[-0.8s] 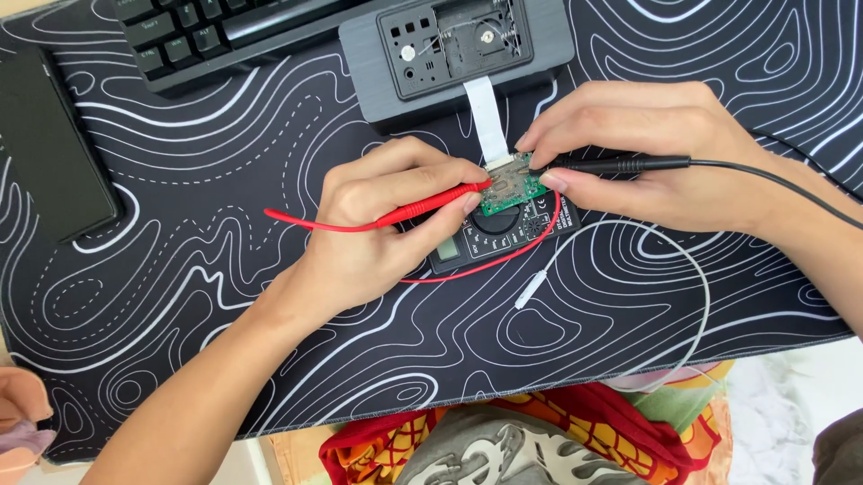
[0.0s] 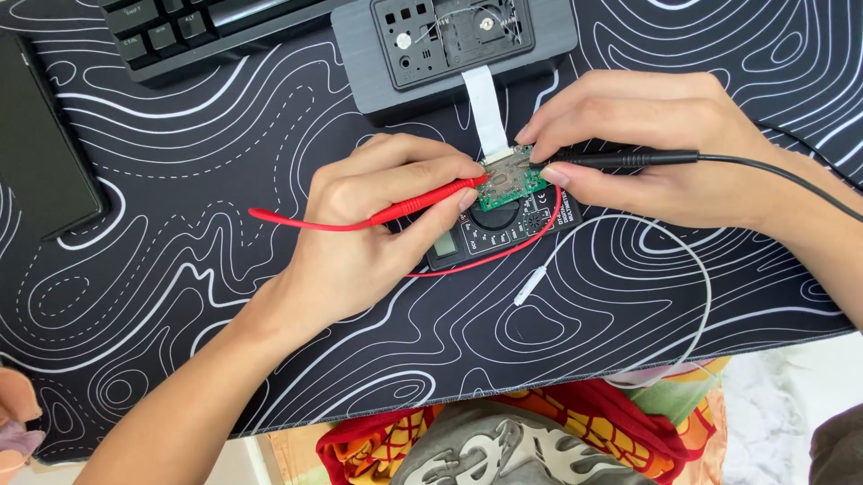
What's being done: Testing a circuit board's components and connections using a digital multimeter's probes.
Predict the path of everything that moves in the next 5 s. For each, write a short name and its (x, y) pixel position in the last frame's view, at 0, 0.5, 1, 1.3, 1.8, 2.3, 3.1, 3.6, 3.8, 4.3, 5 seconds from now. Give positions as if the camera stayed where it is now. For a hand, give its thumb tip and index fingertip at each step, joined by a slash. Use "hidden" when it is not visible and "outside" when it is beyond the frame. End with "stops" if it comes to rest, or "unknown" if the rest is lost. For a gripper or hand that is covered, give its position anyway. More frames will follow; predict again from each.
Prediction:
black multimeter probe: (620, 159) (663, 103) (604, 152) (590, 158) (592, 156) (630, 137) (626, 163) (622, 159) stops
right hand: (548, 175)/(538, 157) (584, 120)/(570, 105) (559, 174)/(536, 138) (545, 220)/(530, 143) (542, 208)/(533, 140) (579, 142)/(551, 98) (552, 173)/(555, 164) (546, 164)/(545, 158) stops

